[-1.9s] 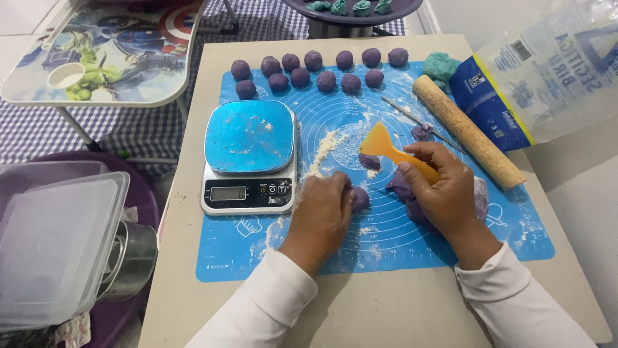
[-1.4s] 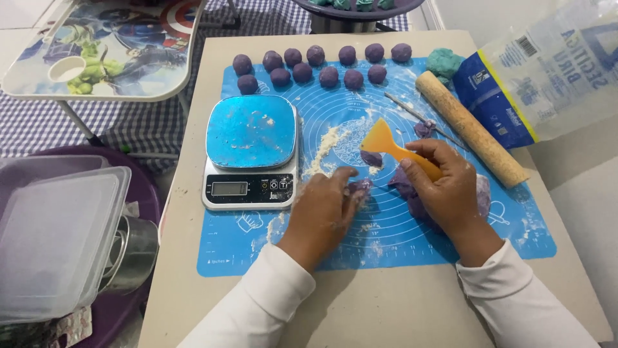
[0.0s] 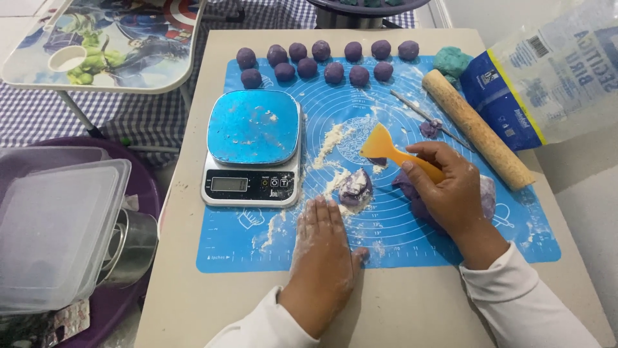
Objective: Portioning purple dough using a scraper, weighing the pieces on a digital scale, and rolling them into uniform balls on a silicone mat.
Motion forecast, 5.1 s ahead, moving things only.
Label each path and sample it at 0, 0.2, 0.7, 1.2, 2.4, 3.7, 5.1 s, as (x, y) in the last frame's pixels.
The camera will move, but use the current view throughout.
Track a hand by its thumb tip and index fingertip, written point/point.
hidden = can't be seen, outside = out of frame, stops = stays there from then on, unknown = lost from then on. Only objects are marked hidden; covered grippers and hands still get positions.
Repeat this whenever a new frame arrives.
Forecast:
yellow plastic dough scraper: (398, 156) (399, 156) (400, 160) (402, 158) (418, 183) (397, 181) (388, 187)
floured purple dough portion: (355, 189) (355, 189) (355, 189) (363, 190) (370, 199) (347, 188) (260, 130)
left hand: (367, 247)/(334, 201) (356, 224)/(333, 185) (334, 225)/(340, 211) (364, 196)/(366, 183) (376, 206)/(373, 200) (349, 187)/(364, 175) (190, 126)/(188, 108)
right hand: (407, 163)/(410, 148) (407, 164)/(410, 148) (406, 162)/(408, 148) (408, 163)/(409, 150) (427, 168)/(449, 152) (397, 167)/(411, 145) (392, 173)/(407, 147)

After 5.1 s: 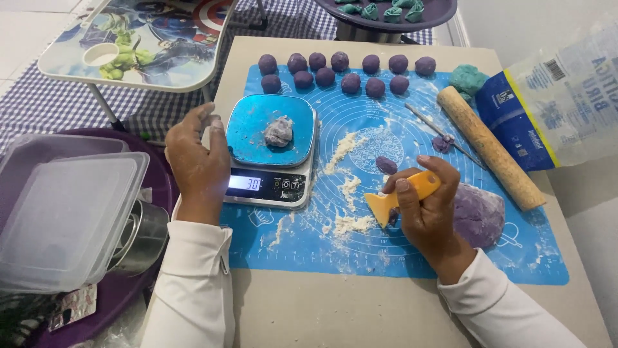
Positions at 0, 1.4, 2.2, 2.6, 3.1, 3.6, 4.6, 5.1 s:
yellow plastic dough scraper: (400, 195) (433, 168) stops
floured purple dough portion: (278, 132) (369, 194) (369, 193) (369, 185) (368, 186) (371, 188) (359, 190) (370, 185)
left hand: (213, 124)/(213, 107) (375, 189)/(381, 192) (354, 188)/(370, 168) (363, 185)/(370, 170) (363, 199)/(376, 170) (367, 189)/(371, 176) (352, 188)/(371, 171) (369, 195)/(377, 165)
right hand: (403, 183)/(420, 158) (371, 188)/(366, 172) (369, 196)/(364, 177) (370, 191)/(374, 167) (373, 188)/(371, 159) (382, 186)/(368, 169) (365, 198)/(356, 170) (379, 187)/(380, 174)

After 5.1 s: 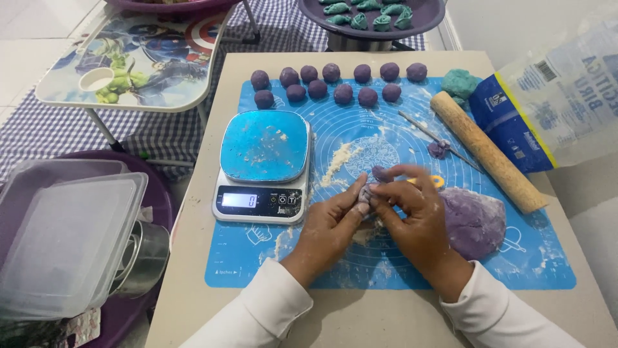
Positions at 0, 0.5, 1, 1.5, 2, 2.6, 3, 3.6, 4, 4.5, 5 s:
floured purple dough portion: (366, 196) (349, 202) (366, 200) (361, 202) (366, 211) (371, 212) (362, 202) (372, 199) (367, 200) (372, 195) (361, 202)
left hand: (364, 207)/(371, 176) (351, 198)/(357, 190) (370, 203)/(373, 181) (345, 196)/(363, 183) (352, 196)/(372, 201) (374, 214)/(386, 206) (357, 198)/(378, 187) (362, 203)/(371, 176) (371, 215)/(365, 174) (363, 207)/(368, 177) (362, 197)/(375, 194)
right hand: (375, 197)/(374, 185) (350, 222)/(347, 196) (378, 193)/(372, 194) (366, 204)/(363, 186) (361, 210)/(368, 188) (378, 204)/(367, 188) (360, 211)/(360, 187) (372, 201)/(373, 190) (369, 205)/(365, 190) (368, 197)/(373, 186) (363, 205)/(360, 193)

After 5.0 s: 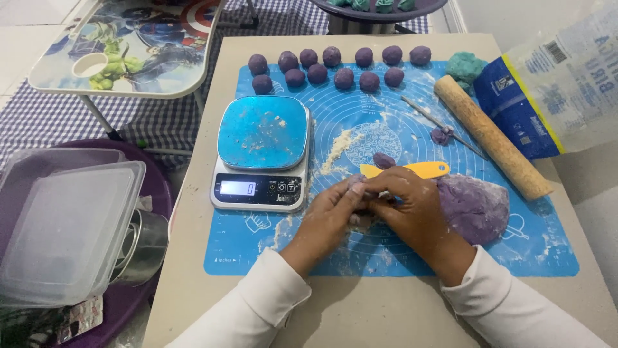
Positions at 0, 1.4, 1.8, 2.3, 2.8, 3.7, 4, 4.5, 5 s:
floured purple dough portion: (361, 189) (360, 190) (361, 193) (356, 191) (366, 187) (387, 159) (345, 204) (354, 215) (344, 216)
left hand: (362, 184)/(375, 181) (352, 181)/(362, 161) (351, 188)/(369, 167) (342, 182)/(357, 162) (375, 200)/(357, 152) (388, 212)/(357, 157) (334, 176)/(307, 143) (326, 171)/(305, 144) (332, 175)/(311, 147)
right hand: (364, 193)/(361, 181) (374, 184)/(355, 177) (363, 194)/(364, 182) (354, 201)/(356, 166) (368, 184)/(370, 172) (393, 167)/(398, 138) (340, 204)/(332, 185) (355, 217)/(340, 203) (349, 223)/(332, 208)

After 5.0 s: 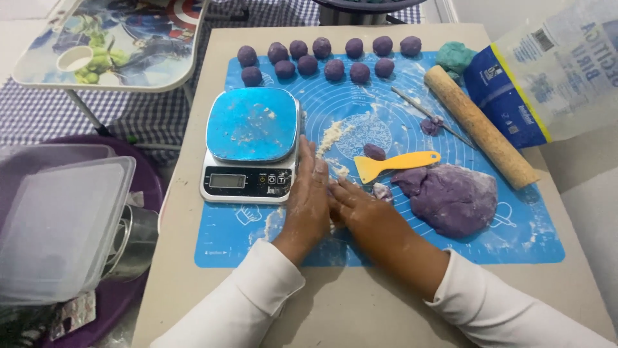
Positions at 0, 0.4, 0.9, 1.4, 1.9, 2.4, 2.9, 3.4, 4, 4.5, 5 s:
floured purple dough portion: (336, 208) (334, 207) (340, 200) (331, 207) (352, 199) (348, 188) (344, 201) (346, 207) (353, 214) (345, 209) (347, 211)
left hand: (321, 167)/(301, 139) (321, 170)/(305, 139) (315, 165)/(313, 139) (313, 164)/(315, 139) (345, 171)/(363, 165) (350, 181)/(361, 176) (345, 192)/(365, 174) (347, 195)/(371, 173) (353, 202)/(377, 188) (343, 192)/(380, 180) (345, 194)/(373, 184)
right hand: (341, 215)/(324, 200) (329, 205)/(320, 181) (340, 188)/(330, 172) (328, 212)/(318, 184) (355, 187)/(348, 188) (369, 175)/(352, 164) (360, 170)/(362, 162) (370, 167)/(363, 168) (359, 180)/(362, 179) (362, 187)/(359, 178) (366, 180)/(358, 176)

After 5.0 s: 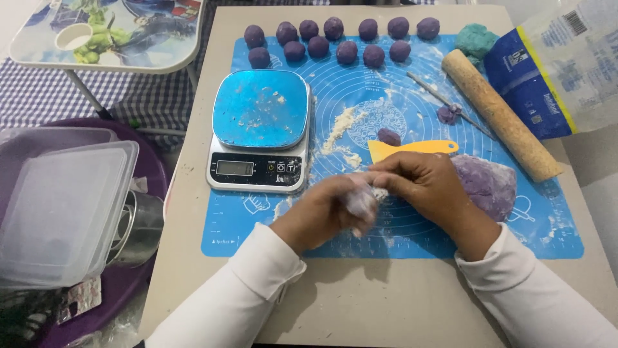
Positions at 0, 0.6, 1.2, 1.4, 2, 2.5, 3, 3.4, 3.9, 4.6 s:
floured purple dough portion: (359, 202) (363, 185) (359, 222) (361, 230) (360, 228) (343, 208) (330, 199) (337, 198) (334, 194) (357, 207)
left hand: (359, 184)/(387, 174) (357, 173)/(380, 160) (371, 175)/(376, 210) (384, 186)/(376, 227) (385, 188)/(382, 220) (358, 197)/(384, 153) (339, 193)/(364, 141) (344, 190)/(365, 140) (345, 162)/(357, 156) (307, 147)/(376, 151)
right hand: (380, 169)/(371, 165) (396, 158)/(380, 153) (363, 198)/(358, 164) (365, 196)/(359, 177) (364, 198)/(360, 177) (369, 175)/(374, 143) (379, 175)/(366, 158) (367, 183)/(360, 160) (386, 164)/(370, 144) (336, 221)/(326, 175)

